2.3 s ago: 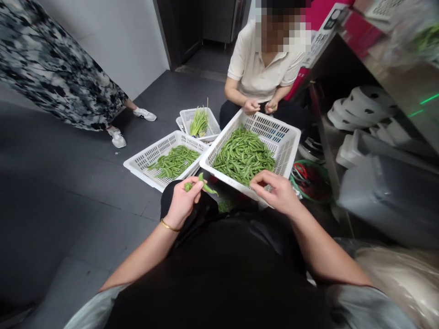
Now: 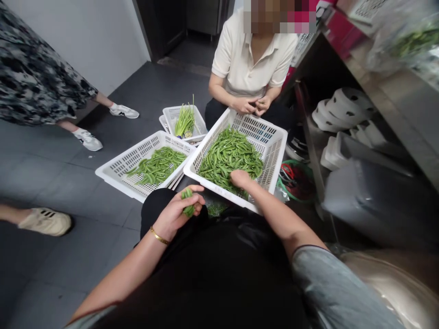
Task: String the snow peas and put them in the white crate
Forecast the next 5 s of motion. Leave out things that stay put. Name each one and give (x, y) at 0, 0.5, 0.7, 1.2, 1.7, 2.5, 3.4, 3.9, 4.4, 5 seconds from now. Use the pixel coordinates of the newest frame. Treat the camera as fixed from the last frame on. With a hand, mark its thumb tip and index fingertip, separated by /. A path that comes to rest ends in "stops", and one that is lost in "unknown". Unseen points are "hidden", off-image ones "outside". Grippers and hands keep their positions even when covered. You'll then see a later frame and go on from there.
bunch of snow peas: (187, 201) (199, 207) (193, 213) (190, 217) (193, 231) (179, 207) (181, 228) (182, 232) (196, 224) (181, 204)
snow pea pod: hidden (214, 213) (208, 219) (201, 231) (203, 229) hidden hidden hidden hidden hidden
snow pea pod: hidden hidden hidden hidden hidden hidden (199, 223) (198, 235) (206, 224) hidden
left hand: (200, 198)/(199, 193) (215, 204)/(214, 209) (210, 211)/(209, 215) (207, 220)/(208, 223) (211, 235)/(208, 235) (193, 198)/(193, 201) (203, 224)/(204, 220) (200, 237)/(209, 226) (211, 219)/(209, 224) (194, 198)/(190, 201)

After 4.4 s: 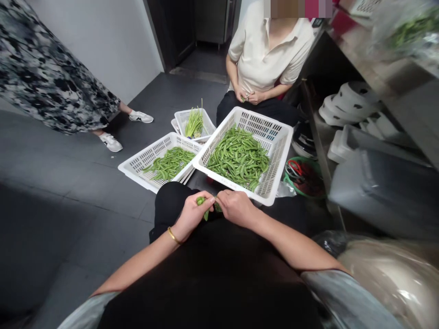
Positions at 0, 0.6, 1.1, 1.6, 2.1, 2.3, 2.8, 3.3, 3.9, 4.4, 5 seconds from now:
bunch of snow peas: (202, 203) (190, 187) (199, 190) (197, 204) (192, 198) (194, 203) (185, 188) (188, 187) (193, 203) (197, 201) (188, 195)
snow pea pod: hidden hidden (218, 198) (210, 204) (209, 197) (212, 200) (189, 183) hidden hidden hidden hidden
left hand: (215, 199)/(213, 205) (201, 182)/(197, 185) (215, 189)/(215, 192) (211, 195)/(208, 202) (206, 196)/(205, 195) (211, 203)/(209, 204) (193, 184)/(195, 185) (199, 182)/(196, 187) (208, 197)/(212, 196) (208, 193)/(210, 194) (202, 190)/(204, 188)
right hand: (218, 201)/(221, 204) (234, 174)/(237, 175) (222, 196)/(225, 200) (216, 195)/(216, 198) (217, 199)/(217, 198) (217, 197)/(217, 202) (236, 203)/(234, 199) (230, 167)/(230, 168) (219, 199)/(213, 195) (218, 187)/(220, 192) (210, 192)/(212, 197)

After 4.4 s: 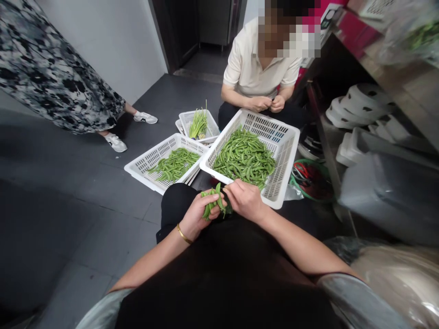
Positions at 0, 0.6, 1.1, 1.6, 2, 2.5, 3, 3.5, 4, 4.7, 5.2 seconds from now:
bunch of snow peas: (208, 203) (199, 197) (212, 200) (196, 187) (205, 189) (196, 197) (203, 204) (190, 189) (192, 197) (187, 185) (188, 192)
snow pea pod: (220, 198) (213, 190) (223, 200) hidden hidden hidden hidden hidden hidden hidden hidden
snow pea pod: hidden hidden hidden hidden (234, 179) (216, 200) (215, 216) (215, 190) (217, 196) (196, 183) hidden
left hand: (219, 195)/(221, 196) (214, 191)/(215, 189) (222, 202)/(222, 201) (203, 183)/(204, 185) (218, 186)/(217, 184) (213, 194)/(209, 194) (220, 206)/(217, 206) (207, 187)/(207, 186) (211, 198)/(211, 194) (194, 176)/(194, 180) (201, 187)/(197, 188)
right hand: (229, 189)/(231, 194) (221, 193)/(222, 199) (229, 201)/(230, 205) (242, 177)/(245, 176) (240, 189)/(244, 191) (225, 201)/(227, 207) (225, 201)/(229, 206) (249, 187)/(251, 197) (228, 193)/(231, 201) (237, 202)/(236, 198) (235, 164)/(235, 166)

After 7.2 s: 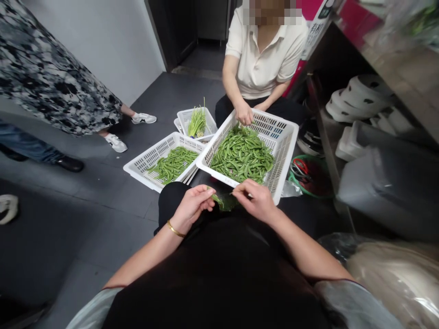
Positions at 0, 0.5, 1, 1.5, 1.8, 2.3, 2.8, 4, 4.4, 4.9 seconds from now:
snow pea pod: (215, 196) (219, 200) (202, 181) hidden hidden hidden hidden hidden hidden hidden
snow pea pod: hidden hidden hidden hidden (220, 187) (220, 203) (217, 208) (216, 203) (192, 188) hidden
left hand: (216, 192)/(215, 194) (220, 205)/(215, 205) (207, 186)/(207, 182) (209, 185)/(211, 189) (221, 187)/(225, 190) (221, 203)/(223, 209) (218, 205)/(219, 210) (219, 208)/(213, 212) (193, 180)/(196, 187) (205, 188)/(203, 190)
right hand: (237, 192)/(237, 196) (223, 194)/(222, 200) (235, 191)/(232, 186) (234, 167)/(233, 168) (229, 201)/(229, 202) (225, 190)/(225, 194) (224, 193)/(226, 196) (218, 195)/(218, 202) (233, 196)/(231, 197) (220, 163)/(223, 164)

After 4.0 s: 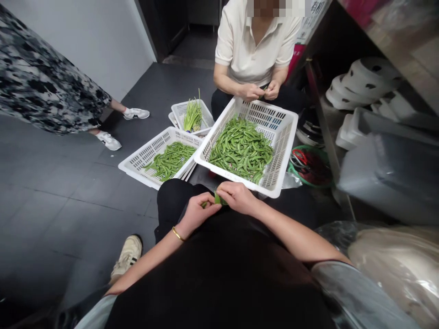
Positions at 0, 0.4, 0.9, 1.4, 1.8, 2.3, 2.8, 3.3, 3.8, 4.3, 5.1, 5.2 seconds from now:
snow pea pod: (217, 198) (191, 185) hidden hidden hidden hidden hidden hidden hidden hidden hidden hidden
snow pea pod: hidden hidden hidden (215, 196) (213, 215) (205, 191) (224, 204) (180, 180) hidden hidden hidden hidden
snow pea pod: hidden hidden hidden hidden hidden hidden hidden hidden hidden (210, 192) (212, 212) (212, 212)
bunch of snow peas: hidden hidden (194, 182) (200, 187) (199, 198) (180, 189) (208, 204) (199, 192) (191, 182) (195, 194) (201, 203) (203, 206)
left hand: (220, 203)/(214, 208) (191, 176)/(194, 183) (204, 183)/(202, 186) (215, 187)/(218, 181) (217, 204)/(217, 184) (198, 185)/(195, 173) (223, 201)/(222, 207) (179, 176)/(185, 182) (206, 182)/(209, 186) (212, 190)/(213, 191) (218, 209)/(223, 208) (220, 213)/(221, 212)
right hand: (218, 190)/(219, 197) (234, 190)/(232, 192) (218, 157)/(221, 158) (224, 208)/(216, 206) (216, 198)/(217, 201) (235, 188)/(232, 182) (220, 189)/(222, 197) (232, 182)/(231, 180) (225, 157)/(228, 160) (221, 204)/(223, 200) (230, 202)/(229, 196) (225, 208)/(228, 209)

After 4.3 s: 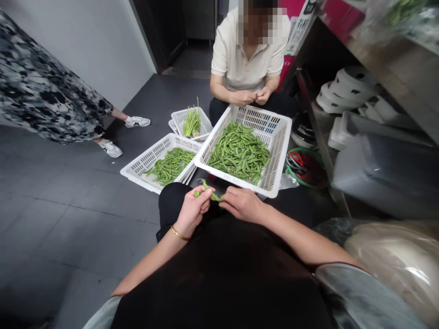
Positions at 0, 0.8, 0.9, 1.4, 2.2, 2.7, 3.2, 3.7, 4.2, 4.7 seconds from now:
snow pea pod: (211, 192) (213, 211) (213, 211) (193, 181) hidden hidden hidden hidden hidden hidden
snow pea pod: hidden hidden hidden hidden (223, 174) (210, 192) (206, 211) (197, 190) hidden hidden
bunch of snow peas: (197, 194) (203, 202) (205, 205) (178, 176) (199, 180) (195, 190) (199, 200) (185, 184) (190, 180) (204, 186)
left hand: (213, 190)/(213, 191) (219, 208)/(224, 207) (221, 212)/(222, 211) (190, 171)/(192, 175) (212, 180)/(212, 178) (212, 188)/(211, 192) (211, 206)/(213, 211) (196, 177)/(199, 182) (201, 179)/(197, 182) (218, 189)/(214, 193)
right hand: (222, 203)/(223, 200) (230, 201)/(229, 196) (225, 207)/(228, 209) (228, 195)/(226, 198) (221, 162)/(223, 166) (218, 205)/(222, 208) (230, 188)/(228, 184) (224, 188)/(219, 193) (227, 168)/(227, 169) (221, 206)/(225, 208)

